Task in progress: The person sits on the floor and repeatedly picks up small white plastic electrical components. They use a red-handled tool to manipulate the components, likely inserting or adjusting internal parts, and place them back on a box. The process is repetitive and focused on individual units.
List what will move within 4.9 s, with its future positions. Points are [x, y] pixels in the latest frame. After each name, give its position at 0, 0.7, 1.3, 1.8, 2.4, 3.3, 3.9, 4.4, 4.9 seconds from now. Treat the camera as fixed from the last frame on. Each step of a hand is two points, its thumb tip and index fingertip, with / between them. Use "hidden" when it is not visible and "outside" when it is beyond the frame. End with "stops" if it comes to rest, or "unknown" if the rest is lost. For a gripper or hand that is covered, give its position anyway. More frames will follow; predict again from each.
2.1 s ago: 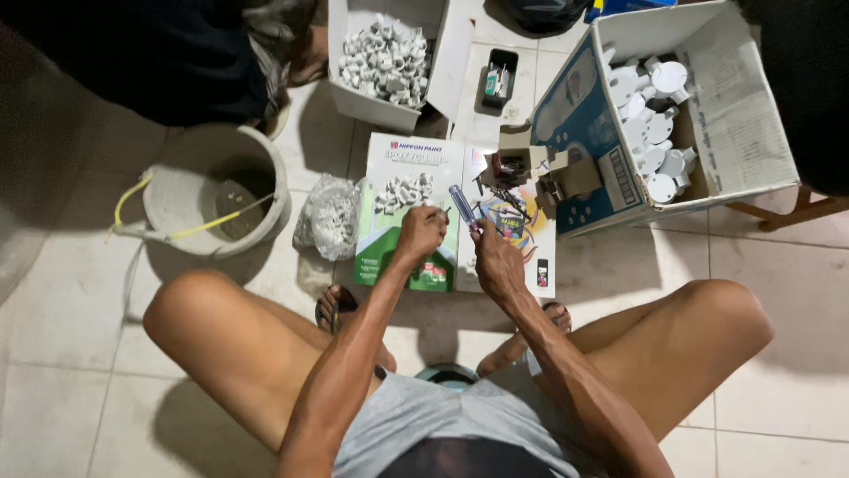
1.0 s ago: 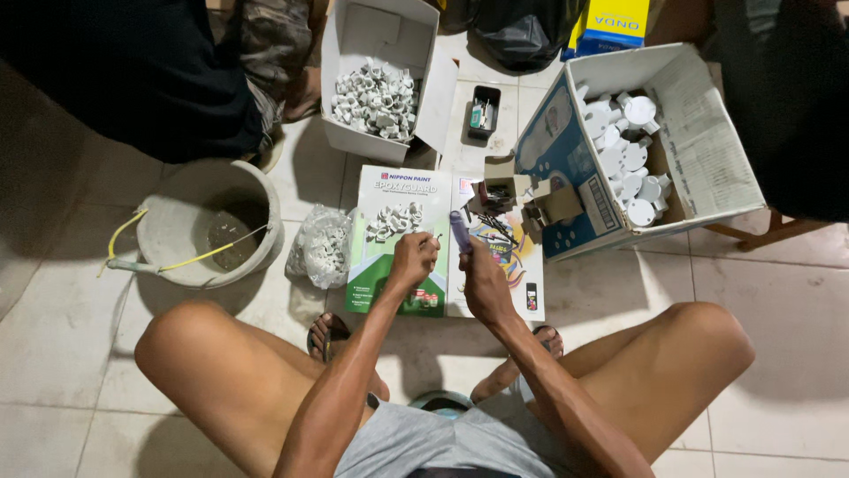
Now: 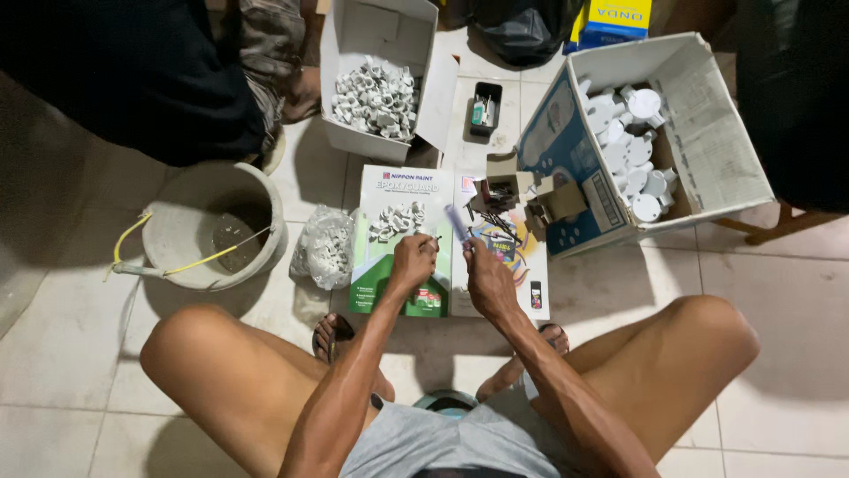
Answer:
screwdriver with blue and red handle: [466, 240] [458, 262] stops
white plastic cable clip: [432, 243] [439, 247] [455, 256] hidden hidden hidden hidden hidden hidden
small dark nail: hidden hidden hidden hidden hidden [490, 236] [629, 197] [464, 236] [446, 237]
left hand: [433, 244]/[439, 251] [437, 243]/[443, 250] [433, 252]/[428, 254] [410, 259]/[410, 263] [414, 254]/[413, 259] [427, 239]/[419, 241] [428, 245]/[422, 242] [439, 244]/[435, 245] [447, 247]/[450, 249]
right hand: [465, 255]/[466, 247] [461, 267]/[465, 261] [449, 263]/[455, 261] [417, 133]/[428, 133] [490, 252]/[494, 250] [498, 243]/[495, 237] [658, 178]/[655, 171] [474, 227]/[474, 222] [454, 239]/[454, 237]

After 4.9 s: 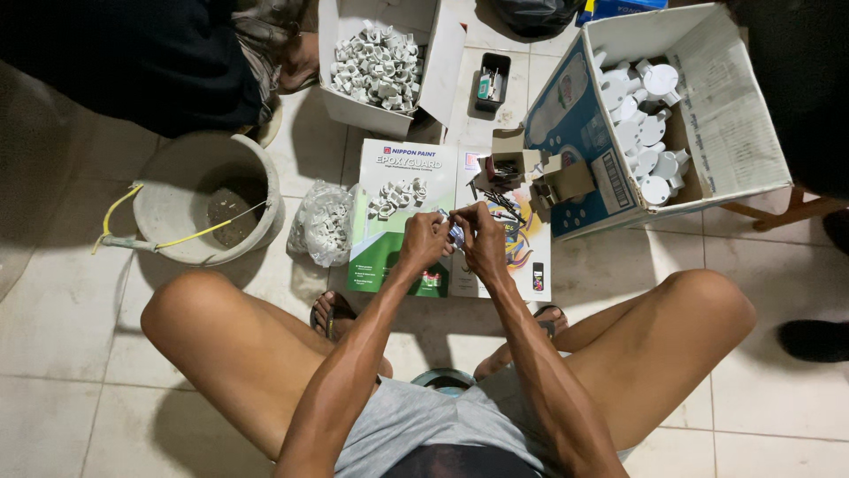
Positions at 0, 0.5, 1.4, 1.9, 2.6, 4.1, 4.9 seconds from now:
screwdriver with blue and red handle: [459, 238] [459, 238] [476, 210] [471, 222] [458, 229] [475, 230] [470, 234]
left hand: [450, 225]/[453, 227] [451, 224]/[456, 227] [437, 218]/[443, 229] [436, 215]/[443, 224] [437, 222]/[440, 232] [437, 212]/[443, 220] [433, 215]/[439, 222]
right hand: [458, 217]/[457, 215] [456, 225]/[455, 222] [476, 230]/[475, 227] [471, 240]/[468, 234] [461, 248]/[469, 252] [480, 237]/[474, 251] [468, 240]/[462, 255]

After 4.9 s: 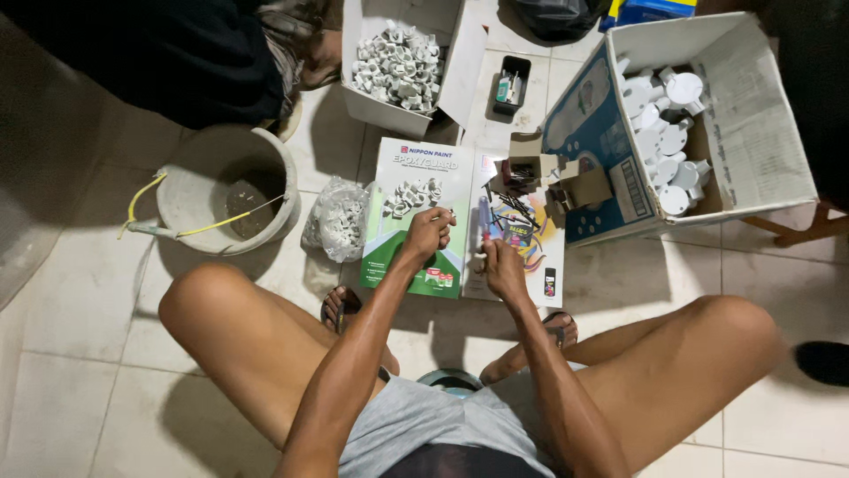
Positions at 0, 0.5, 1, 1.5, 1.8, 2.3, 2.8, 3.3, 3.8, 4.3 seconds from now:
screwdriver with blue and red handle: [486, 235] [469, 238] [477, 249] stops
white plastic cable clip: [450, 215] [465, 237] [454, 249] hidden hidden hidden hidden hidden hidden hidden
left hand: [449, 214]/[454, 221] [465, 237]/[465, 241] [432, 220]/[431, 225] [437, 218]/[429, 208] [435, 218]/[433, 201] [443, 217]/[443, 202] [446, 214]/[438, 198] [446, 209]/[440, 201] [445, 211]/[444, 202] [444, 218]/[453, 204]
right hand: [482, 241]/[476, 255] [468, 244]/[470, 219] [451, 254]/[456, 250] [473, 173]/[477, 172] [513, 226]/[523, 216] [495, 232]/[494, 227] [497, 217]/[505, 227] [509, 227]/[503, 221] [501, 237]/[497, 226] [489, 237]/[484, 229]

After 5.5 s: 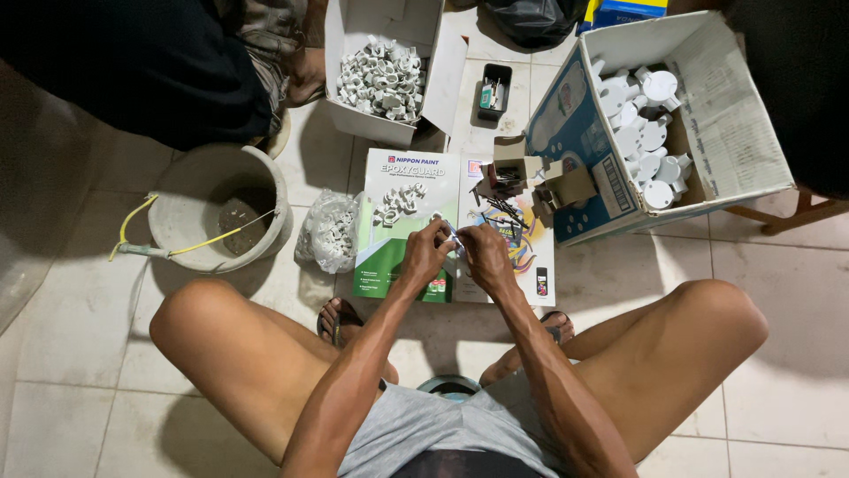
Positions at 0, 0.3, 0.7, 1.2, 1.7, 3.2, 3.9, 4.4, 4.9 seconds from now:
screwdriver with blue and red handle: [460, 248] [460, 248] [460, 248] [460, 248] hidden [465, 229] [455, 230] [451, 226] [464, 222]
white plastic cable clip: [447, 238] [449, 236] [451, 236] [451, 245] [455, 241] [432, 223] stops
small dark nail: [454, 234] [456, 233] [455, 232] [455, 238] [457, 234] [437, 219] stops
left hand: [455, 247]/[450, 236] [459, 244]/[453, 236] [457, 242]/[456, 233] [457, 252]/[456, 240] [461, 245]/[455, 233] [433, 225]/[437, 228] [434, 228]/[440, 231] [436, 225]/[442, 231] [433, 219]/[438, 226]

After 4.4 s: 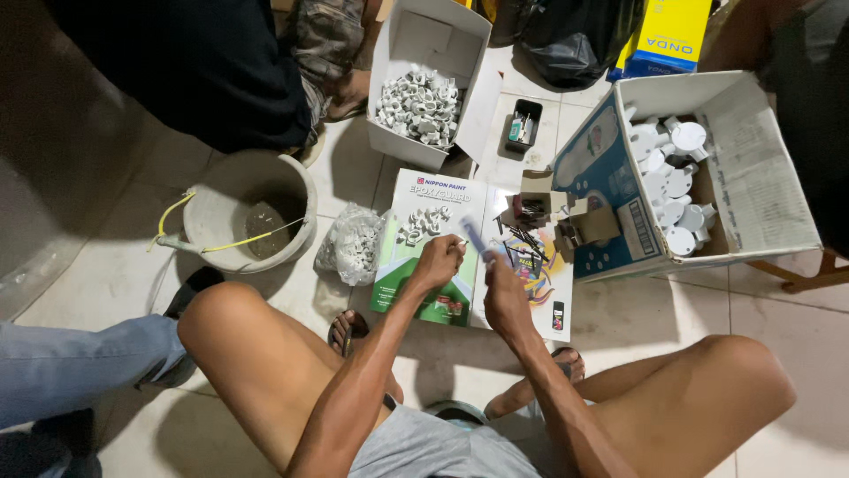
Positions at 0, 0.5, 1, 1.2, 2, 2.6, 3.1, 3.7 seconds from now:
screwdriver with blue and red handle: [484, 252] [496, 250] [501, 248] [513, 239] [500, 266] stops
white plastic cable clip: [460, 244] [458, 241] [459, 244] [455, 230] [462, 255] [463, 274] hidden hidden
left hand: [462, 249]/[467, 255] [460, 243]/[463, 250] [457, 245]/[463, 250] [455, 228]/[456, 233] [461, 257]/[461, 257] [455, 255]/[451, 268] [447, 265]/[442, 253] [456, 251]/[458, 244]
right hand: [490, 269]/[485, 257] [500, 263]/[496, 249] [504, 261]/[497, 252] [517, 251]/[509, 243] [504, 268]/[509, 261] [463, 276]/[467, 271] [466, 154]/[473, 149] [508, 261]/[513, 258]

